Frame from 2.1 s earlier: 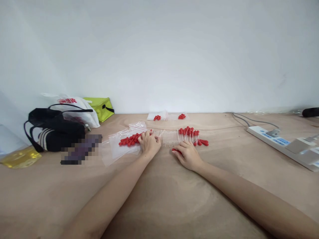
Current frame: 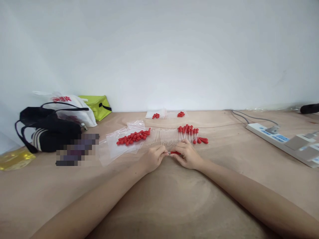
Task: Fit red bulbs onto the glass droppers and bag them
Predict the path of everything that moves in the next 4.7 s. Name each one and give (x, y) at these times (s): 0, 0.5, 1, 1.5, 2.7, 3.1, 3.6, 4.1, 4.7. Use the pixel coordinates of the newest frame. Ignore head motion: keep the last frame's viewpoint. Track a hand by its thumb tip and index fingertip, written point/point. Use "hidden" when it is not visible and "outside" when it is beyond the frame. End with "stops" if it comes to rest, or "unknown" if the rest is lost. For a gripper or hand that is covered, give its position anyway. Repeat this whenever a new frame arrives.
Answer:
red rubber bulb: (174, 153) (175, 155) (173, 148) (198, 117) (199, 131) (198, 132) hidden hidden hidden
glass dropper tube: (167, 153) (166, 155) (166, 149) (194, 130) (196, 139) (194, 139) hidden hidden hidden
left hand: (167, 153)/(166, 157) (164, 155)/(164, 158) (165, 151)/(166, 154) (162, 146)/(162, 144) (161, 138)/(158, 140) (161, 139)/(159, 140) (161, 138)/(159, 139) (194, 151)/(188, 149) (160, 157)/(158, 159)
right hand: (171, 156)/(170, 155) (172, 157)/(171, 157) (170, 151)/(168, 150) (192, 120)/(193, 115) (199, 136)/(198, 135) (195, 137)/(197, 134) (197, 138)/(195, 137) (198, 140)/(201, 139) (199, 135)/(202, 136)

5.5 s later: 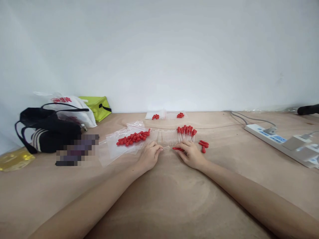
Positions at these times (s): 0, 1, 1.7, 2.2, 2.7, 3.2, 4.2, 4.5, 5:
red rubber bulb: (177, 149) (177, 151) (176, 155) (175, 148) (204, 122) (196, 127) hidden hidden hidden
glass dropper tube: (162, 148) (168, 152) (168, 154) (167, 149) (200, 135) (195, 139) hidden hidden hidden
left hand: (161, 149)/(163, 152) (165, 152)/(168, 153) (166, 154)/(170, 156) (167, 152)/(170, 153) (163, 144)/(166, 147) (163, 145)/(166, 150) stops
right hand: (178, 151)/(174, 150) (175, 153)/(171, 153) (172, 158)/(171, 156) (170, 152)/(169, 151) (200, 123)/(199, 121) (192, 127)/(193, 126) (189, 137)/(188, 137) (191, 136)/(188, 136) (186, 136)/(188, 139)

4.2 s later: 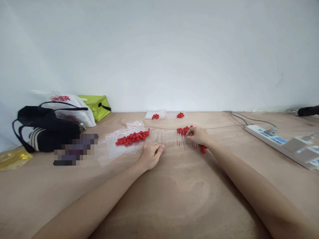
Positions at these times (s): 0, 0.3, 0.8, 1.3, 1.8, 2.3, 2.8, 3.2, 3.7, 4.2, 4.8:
red rubber bulb: (202, 145) (202, 145) (202, 145) (202, 145) (202, 145) (202, 145) (203, 145) (190, 137) (172, 146) (174, 150) (172, 153)
glass dropper tube: hidden hidden hidden hidden hidden (153, 137) (159, 143) (161, 146) (162, 146) (165, 150) (165, 154)
left hand: (164, 146)/(165, 152) (164, 146)/(165, 151) (164, 146)/(165, 151) (164, 146)/(165, 152) (164, 146)/(165, 150) (157, 138)/(159, 143) (157, 145)/(161, 145) (160, 147)/(163, 147) (161, 148)/(164, 148) (162, 152)/(167, 152) (163, 154)/(168, 154)
right hand: (189, 137)/(187, 137) (191, 136)/(188, 136) (186, 136)/(188, 140) (187, 136)/(189, 139) (187, 134)/(189, 138) (164, 150)/(163, 153) (204, 142)/(205, 146) (193, 137)/(190, 134) (172, 148)/(168, 148) (171, 151)/(169, 152) (169, 155)/(169, 155)

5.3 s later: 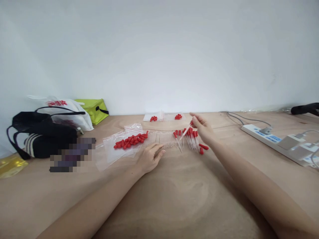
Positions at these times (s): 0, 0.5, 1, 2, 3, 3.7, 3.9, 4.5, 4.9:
glass dropper tube: (184, 133) (191, 138) hidden hidden hidden hidden hidden hidden hidden
red rubber bulb: hidden hidden hidden hidden (144, 135) (157, 148) (158, 149) (160, 155) (160, 157)
glass dropper tube: hidden hidden hidden hidden (173, 146) (169, 148) (169, 148) (169, 153) (169, 155)
left hand: (163, 151)/(166, 147) (165, 153)/(166, 153) (165, 154)/(167, 154) (165, 154)/(166, 155) (148, 135)/(148, 135) (157, 151)/(158, 146) (158, 151)/(162, 148) (161, 154)/(163, 155) (163, 158)/(165, 158)
right hand: (193, 118)/(190, 116) (187, 127)/(189, 127) (181, 137)/(185, 140) (184, 136)/(188, 140) (180, 150)/(175, 148) (176, 150)/(174, 151) (176, 150)/(173, 151) (177, 153)/(172, 154) (175, 155)/(171, 158)

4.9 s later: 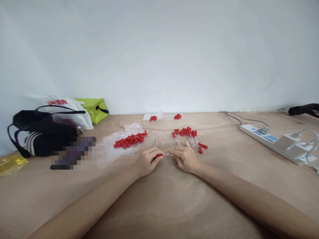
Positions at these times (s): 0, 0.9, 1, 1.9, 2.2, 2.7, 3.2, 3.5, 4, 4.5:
red rubber bulb: (159, 156) (183, 131) (183, 131) hidden hidden hidden hidden hidden hidden hidden
red rubber bulb: (203, 146) (203, 146) (203, 146) (203, 146) (203, 146) (202, 145) (182, 139) (168, 146) (170, 149) (169, 152)
glass dropper tube: hidden hidden hidden (182, 130) (154, 144) (153, 141) (158, 146) (159, 147) (161, 150) (163, 153)
left hand: (162, 157)/(164, 157) (158, 153)/(160, 150) (159, 153)/(161, 151) (160, 148)/(162, 149) (157, 141)/(159, 144) (150, 143)/(155, 142) (156, 148)/(159, 148) (156, 148)/(159, 148) (159, 150)/(163, 150) (160, 154)/(164, 154)
right hand: (174, 154)/(170, 157) (186, 135)/(186, 134) (185, 134)/(185, 135) (182, 132)/(187, 138) (161, 154)/(161, 157) (202, 144)/(205, 146) (184, 142)/(179, 139) (168, 146)/(164, 147) (167, 150)/(165, 150) (166, 155)/(165, 154)

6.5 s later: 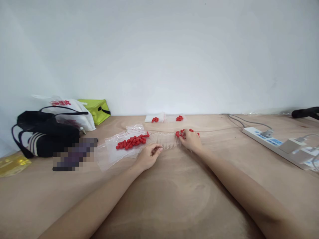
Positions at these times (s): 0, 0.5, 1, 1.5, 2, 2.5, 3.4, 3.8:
red rubber bulb: (204, 153) (204, 153) (204, 153) (204, 153) (204, 153) (204, 151) (171, 147) (172, 149)
glass dropper tube: hidden hidden hidden hidden (161, 145) (153, 142) (163, 148) (164, 150)
left hand: (161, 149)/(163, 149) (162, 150)/(163, 150) (163, 150)/(164, 151) (163, 151)/(164, 151) (165, 147)/(168, 150) (152, 143)/(156, 142) (160, 149)/(164, 149) (161, 151)/(165, 151)
right hand: (181, 136)/(184, 136) (181, 138)/(180, 140) (182, 139)/(183, 141) (181, 140)/(182, 141) (166, 152)/(167, 156) (202, 150)/(208, 152) (168, 150)/(167, 148) (169, 151)/(167, 151)

